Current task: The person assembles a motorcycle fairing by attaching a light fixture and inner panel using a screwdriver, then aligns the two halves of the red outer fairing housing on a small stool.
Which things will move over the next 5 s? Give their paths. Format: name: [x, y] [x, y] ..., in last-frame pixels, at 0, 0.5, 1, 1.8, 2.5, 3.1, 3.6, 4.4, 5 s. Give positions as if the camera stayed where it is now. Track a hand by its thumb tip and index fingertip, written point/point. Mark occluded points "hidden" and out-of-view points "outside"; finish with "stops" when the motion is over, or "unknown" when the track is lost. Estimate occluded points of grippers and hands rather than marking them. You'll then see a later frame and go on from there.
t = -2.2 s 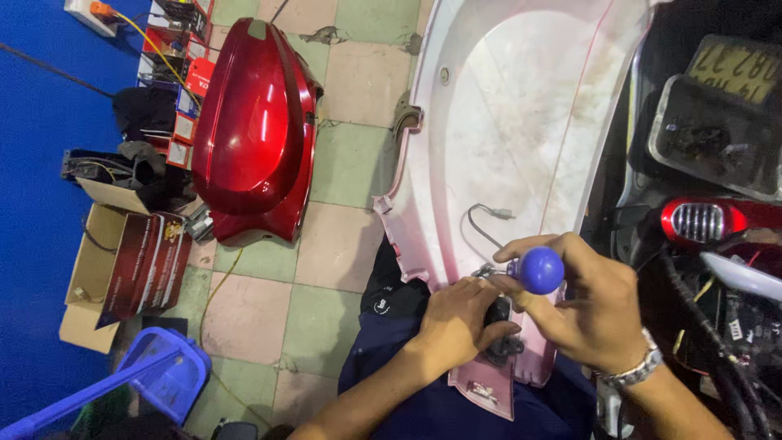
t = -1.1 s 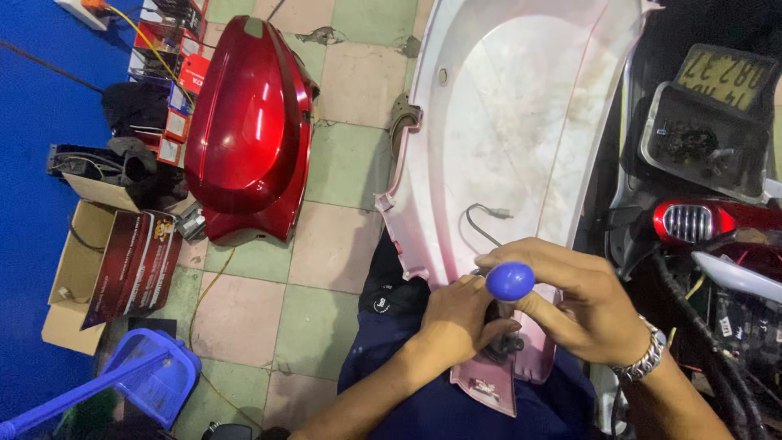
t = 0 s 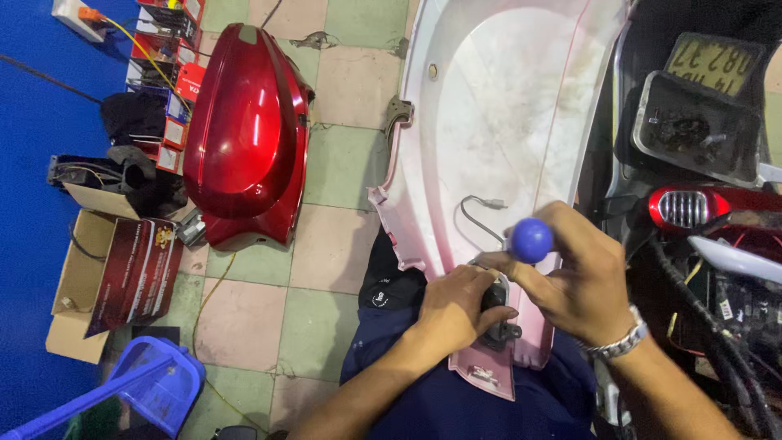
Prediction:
blue-handled screwdriver: [528, 243] [502, 244] [511, 249] [626, 280] [564, 263] [544, 263] [539, 266] [534, 272] [532, 274]
white and pink fairing panel: [499, 144] [495, 146] [487, 146] [507, 159] [517, 110] [501, 90] [497, 97] [486, 94] [488, 94]
gray light fixture with wire: [496, 315] [493, 315] [490, 312] [479, 300] [467, 254] stops
metal tray of screws: [699, 130] [699, 130] [699, 130] [699, 130] [699, 130] [678, 130] [663, 125] stops
black bundle of small parts: [682, 130] [682, 130] [682, 130] [682, 130] [682, 130] [682, 130] [682, 130] [682, 130] [656, 91]
left hand: [514, 311]/[495, 277] [514, 314]/[498, 274] [510, 309]/[492, 268] [518, 317]/[500, 268] [593, 213]/[591, 188] [610, 162]/[612, 160] [588, 170]/[591, 166] [629, 129]/[633, 109] [651, 112]/[640, 88]
right hand: [498, 254]/[518, 231] [499, 261]/[506, 235] [499, 265]/[513, 227] [626, 308]/[628, 288] [571, 275]/[577, 243] [547, 264]/[556, 234] [540, 269]/[552, 239] [532, 267]/[544, 247] [532, 264]/[539, 247]

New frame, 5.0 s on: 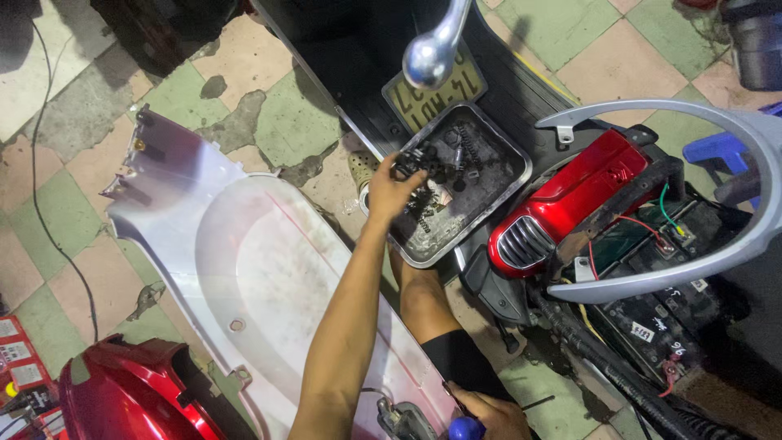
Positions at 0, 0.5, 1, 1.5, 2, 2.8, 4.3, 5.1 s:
blue-handled screwdriver: [466, 429] [467, 428] [467, 427] hidden hidden hidden [447, 432] [452, 424]
white and pink fairing panel: [283, 293] [280, 290] [279, 290] [277, 292] [281, 288] [276, 284] [288, 358] [282, 358]
gray light fixture with wire: [406, 422] [406, 422] [406, 422] [406, 422] [406, 422] [406, 422] [418, 420] [426, 420]
black bundle of small parts: [411, 165] [492, 172] stops
left hand: [427, 177]/[402, 155] [403, 186]/[401, 181] [412, 209]/[407, 193] [445, 208]/[435, 183] [427, 169]/[423, 164] [447, 174]/[446, 170] outside outside
right hand: [458, 415]/[452, 382] [458, 421]/[455, 386] [456, 425]/[456, 384] [460, 410]/[453, 383] [459, 410]/[451, 385] [461, 410]/[453, 387] [449, 435]/[439, 402] [450, 430]/[440, 402]

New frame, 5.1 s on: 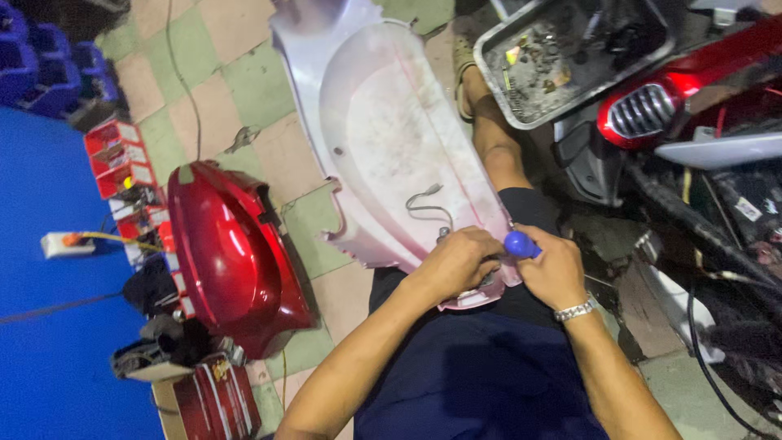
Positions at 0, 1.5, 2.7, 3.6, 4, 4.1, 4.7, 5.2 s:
blue-handled screwdriver: [520, 246] [523, 219] [511, 229] [505, 234] [501, 238] [501, 237] [497, 240] [607, 183]
white and pink fairing panel: [389, 141] [354, 160] [356, 164] [354, 166] [352, 172] [352, 171] [347, 170] [342, 178]
gray light fixture with wire: [474, 279] hidden hidden [466, 263] [469, 252] [466, 255] [462, 261] [454, 274]
left hand: [497, 269]/[504, 257] [478, 267]/[482, 255] [471, 271]/[466, 256] [470, 273]/[466, 259] [464, 277]/[465, 263] [464, 276]/[459, 263] [461, 277]/[456, 267] [453, 288]/[447, 276]
right hand: [517, 250]/[514, 226] [513, 235]/[513, 224] [502, 243]/[508, 228] [495, 246]/[502, 231] [490, 249]/[495, 232] [490, 249]/[496, 233] [488, 251]/[492, 233] [549, 202]/[551, 208]

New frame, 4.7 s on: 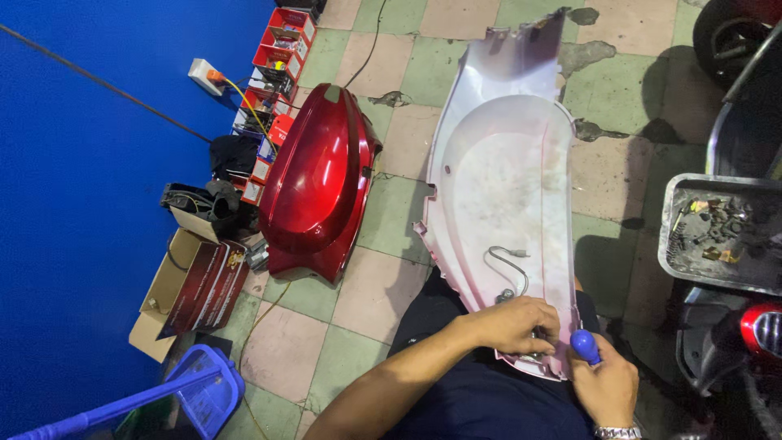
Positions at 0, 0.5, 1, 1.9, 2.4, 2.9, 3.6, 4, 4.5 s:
blue-handled screwdriver: [585, 346] outside [634, 324] [575, 360] [565, 343] [558, 343] [568, 341] [595, 322] [578, 349]
left hand: [548, 354]/[548, 343] [539, 358]/[538, 345] [536, 362]/[541, 346] [529, 353]/[539, 338] [527, 355]/[539, 338] [533, 355]/[540, 338] [537, 346]/[537, 333] [544, 356]/[538, 335] [534, 346]/[536, 331]
right hand: [571, 349]/[583, 337] [755, 368]/[748, 374] [599, 324]/[597, 318] [546, 380]/[559, 374] [549, 376]/[554, 371] [552, 377]/[554, 372] [558, 355]/[538, 318] [567, 338]/[553, 305] [565, 369]/[534, 324]

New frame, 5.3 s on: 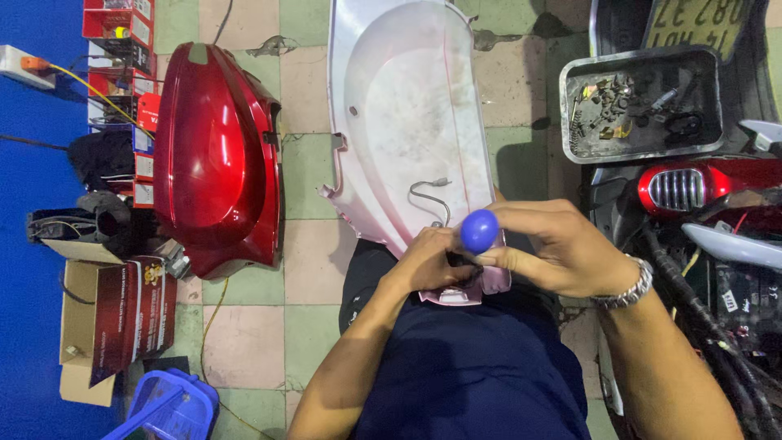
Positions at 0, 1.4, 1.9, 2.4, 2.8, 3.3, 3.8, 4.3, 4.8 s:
blue-handled screwdriver: [478, 232] [455, 292] [447, 289] [461, 279] [477, 280] [595, 295] [551, 276] [543, 270] [521, 285]
white and pink fairing panel: [407, 125] [406, 128] [408, 125] [411, 125] [406, 119] [467, 159] [511, 127] [483, 84] [456, 83]
gray light fixture with wire: [457, 262] hidden hidden hidden hidden [480, 281] [489, 263] [490, 244] [490, 244]
left hand: [472, 272]/[470, 257] [474, 286]/[476, 268] [475, 285]/[471, 270] [476, 284]/[478, 265] [474, 281]/[483, 268] [506, 310]/[507, 294] [525, 255]/[524, 237] [616, 130]/[614, 125] [632, 116]/[635, 115]
right hand: [485, 261]/[472, 236] [467, 308]/[466, 273] [465, 301]/[466, 269] [470, 292]/[473, 262] [476, 288]/[493, 275] [584, 304]/[599, 302] [542, 284]/[544, 272] [534, 278]/[548, 235] [520, 283]/[525, 262]

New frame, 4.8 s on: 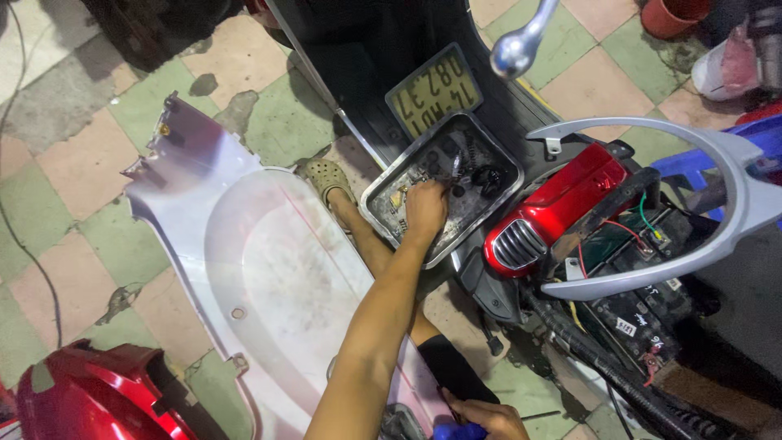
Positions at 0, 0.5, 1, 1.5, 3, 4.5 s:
blue-handled screwdriver: [461, 431] [466, 431] [463, 426] [463, 415] [462, 424] [441, 431]
white and pink fairing panel: [279, 284] [282, 277] [293, 283] [304, 311] [310, 343] [312, 329]
gray light fixture with wire: [398, 424] [398, 424] [398, 424] [398, 424] outside outside
left hand: [445, 196]/[446, 191] [451, 188]/[453, 182] [440, 189]/[439, 183] [387, 370]/[392, 357] outside outside

